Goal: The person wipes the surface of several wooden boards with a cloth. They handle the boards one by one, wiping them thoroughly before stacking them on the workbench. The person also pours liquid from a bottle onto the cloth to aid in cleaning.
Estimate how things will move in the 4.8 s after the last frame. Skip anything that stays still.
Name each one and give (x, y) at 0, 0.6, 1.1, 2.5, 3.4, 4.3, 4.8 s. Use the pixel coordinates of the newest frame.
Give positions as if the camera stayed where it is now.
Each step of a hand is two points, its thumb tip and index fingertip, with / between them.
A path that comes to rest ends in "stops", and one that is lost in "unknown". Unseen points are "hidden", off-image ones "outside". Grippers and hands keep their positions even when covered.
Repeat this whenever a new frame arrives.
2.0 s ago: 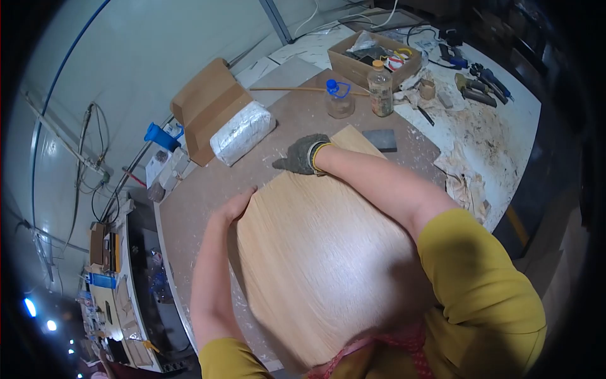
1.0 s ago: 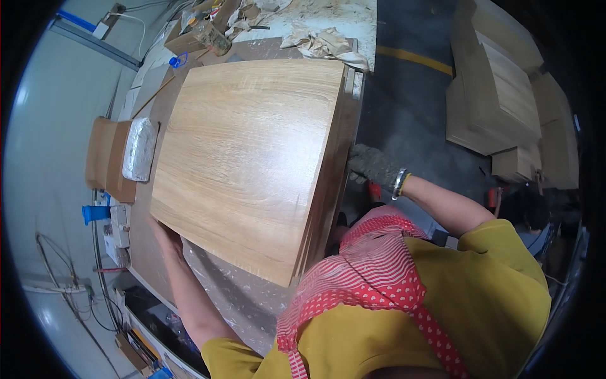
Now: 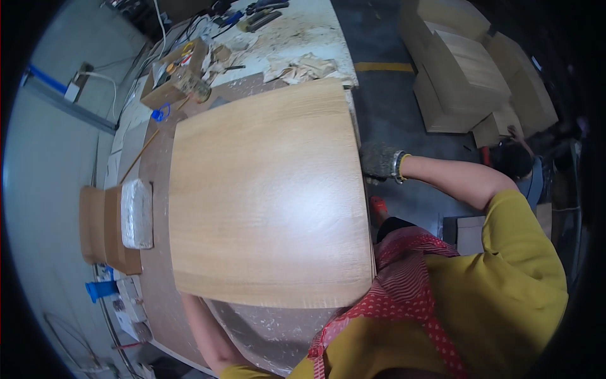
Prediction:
stack of wooden boards: (270, 199) (253, 238) (260, 234) (256, 223) (265, 224) (267, 233) (267, 233)
left hand: (183, 259)/(190, 255) (212, 325)/(218, 318) (300, 327)/(299, 317) (237, 331)/(240, 323) (306, 316)/(299, 307) (362, 368)/(361, 371) (387, 229)/(383, 232)
right hand: (368, 177)/(369, 174) (305, 164)/(306, 161) (239, 158)/(241, 151) (278, 131)/(270, 137) (300, 113)/(291, 120) (317, 88)/(296, 81) (321, 88)/(308, 85)

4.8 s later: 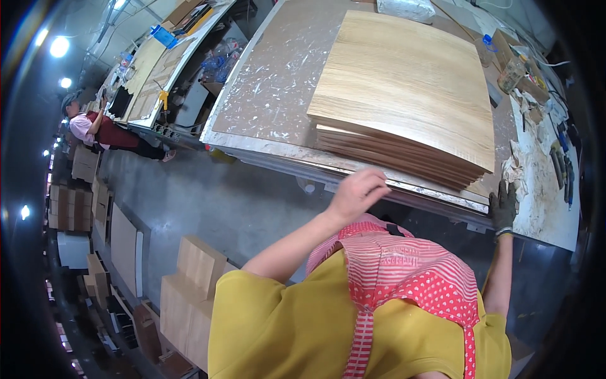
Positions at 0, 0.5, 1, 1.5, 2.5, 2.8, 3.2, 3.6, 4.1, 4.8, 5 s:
stained white cloth: (514, 172) (470, 216) (260, 125) (467, 200) (510, 169) stops
left hand: (385, 191)/(382, 188) (463, 227)/(473, 181) (243, 123)/(238, 121) (379, 181)/(385, 140) (322, 96)/(314, 84) (319, 117)/(314, 100) (323, 131)/(316, 112) (325, 129)/(320, 117) (323, 130)/(320, 121) (321, 138)/(317, 119) (321, 141)/(319, 126)
right hand: (498, 196)/(503, 183) (477, 221)/(473, 205) (465, 138)/(466, 115) (486, 198)/(491, 175) (482, 153)/(492, 133) (481, 170)/(486, 156) (482, 165)/(487, 154) (479, 161)/(485, 151) (474, 166)/(480, 156) (464, 180)/(476, 164) (466, 180)/(472, 166)

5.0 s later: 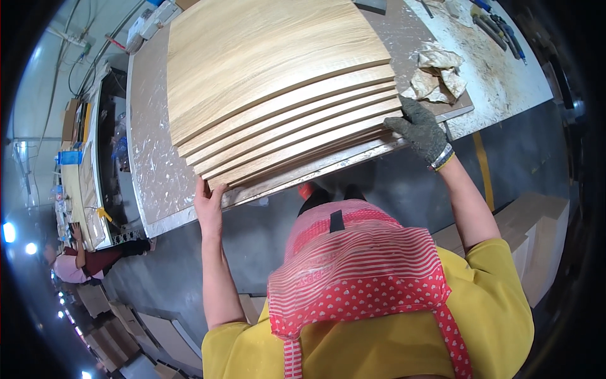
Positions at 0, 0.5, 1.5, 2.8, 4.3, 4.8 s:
stack of wooden boards: (279, 81) (270, 82) (268, 87) (275, 79) (278, 72) (276, 78)
left hand: (222, 183)/(213, 168) (234, 181)/(210, 164) (229, 185)/(223, 175) (228, 173)/(221, 174) (174, 100)/(169, 93) (181, 119)/(180, 111)
right hand: (391, 121)/(391, 99) (394, 121)/(395, 104) (395, 122)/(396, 109) (377, 124)/(387, 114) (362, 46)/(369, 38) (378, 67)/(373, 56)

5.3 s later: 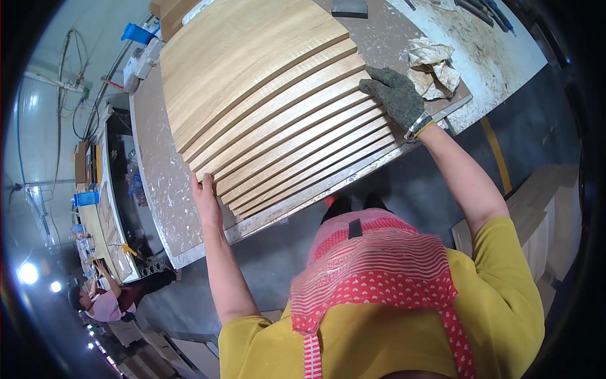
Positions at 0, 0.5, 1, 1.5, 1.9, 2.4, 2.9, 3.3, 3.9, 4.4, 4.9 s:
stack of wooden boards: (270, 95) (274, 101) (272, 104) (276, 109) (271, 109) (269, 96) (264, 87) stops
stained white cloth: (432, 66) (432, 66) (432, 66) (432, 66) (432, 66) (432, 66) (427, 68) (427, 73) (310, 35) (399, 26) (361, 85)
left hand: (206, 172)/(201, 162) (216, 178)/(213, 172) (227, 183)/(215, 172) (238, 199)/(232, 192) (243, 204)/(234, 192) (238, 204)/(232, 193) (157, 179)/(168, 176) (249, 40)/(239, 21) (187, 113)/(180, 102) (188, 107)/(189, 92) (184, 107)/(186, 92)
right hand: (367, 90)/(362, 77) (374, 101)/(366, 90) (371, 109)/(371, 87) (376, 127)/(384, 100) (379, 131)/(388, 103) (372, 135)/(390, 112) (439, 60)/(449, 46) (449, 46)/(443, 23) (320, 41)/(302, 13) (383, 35)/(374, 20) (346, 105)/(334, 83)

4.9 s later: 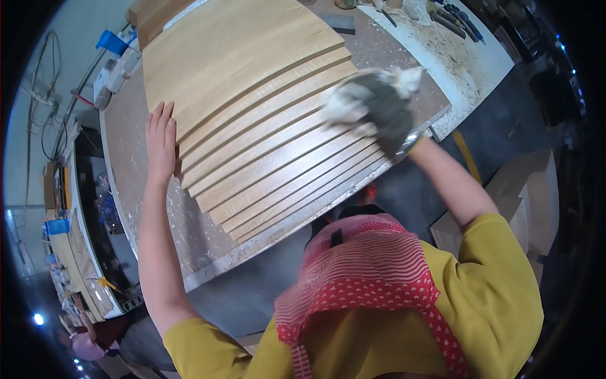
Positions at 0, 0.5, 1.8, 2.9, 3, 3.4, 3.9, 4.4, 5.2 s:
stained white cloth: (362, 99) (351, 152) (400, 119) (394, 83) stops
small scraper block: hidden hidden hidden (406, 13) (409, 13) (422, 14) outside outside (400, 5)
left hand: (170, 122)/(170, 105) (166, 121)/(167, 105) (166, 125)/(165, 109) outside outside outside outside outside (378, 0)/(381, 3)
right hand: (346, 119)/(335, 97) (339, 174)/(322, 164) (406, 128)/(397, 111) (406, 17)/(412, 7) (412, 16)/(415, 8) (426, 18)/(420, 12) outside (405, 2)/outside (402, 12)/(398, 3)

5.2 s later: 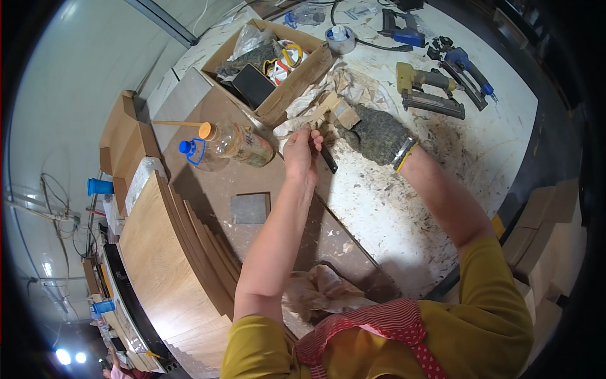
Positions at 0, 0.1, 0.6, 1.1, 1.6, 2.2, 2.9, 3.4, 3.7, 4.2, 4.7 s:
small scraper block: (344, 114) (344, 113) (353, 102) (351, 107) (349, 93) (378, 162) (326, 358) (307, 353) (311, 352) (242, 369) (287, 370)
flat wooden putty stick: (322, 110) (321, 108) (322, 104) (319, 103) (319, 101) (297, 130) hidden hidden hidden hidden hidden
left hand: (305, 126)/(310, 129) (304, 126)/(309, 128) (302, 112)/(304, 121) (306, 107)/(300, 113) (312, 101)/(306, 102) (263, 153)/(259, 149) (148, 298)/(145, 292) (146, 292)/(144, 284) (147, 289)/(145, 281) (150, 278)/(145, 267) (153, 293)/(147, 280)
right hand: (347, 130)/(340, 110) (348, 128)/(340, 111) (362, 98)/(353, 98) (360, 109)/(350, 100) (357, 102)/(353, 90) (388, 183)/(376, 164) (331, 361)/(328, 356) (308, 357)/(311, 350) (310, 355)/(313, 350) (247, 374)/(241, 368) (285, 374)/(289, 370)

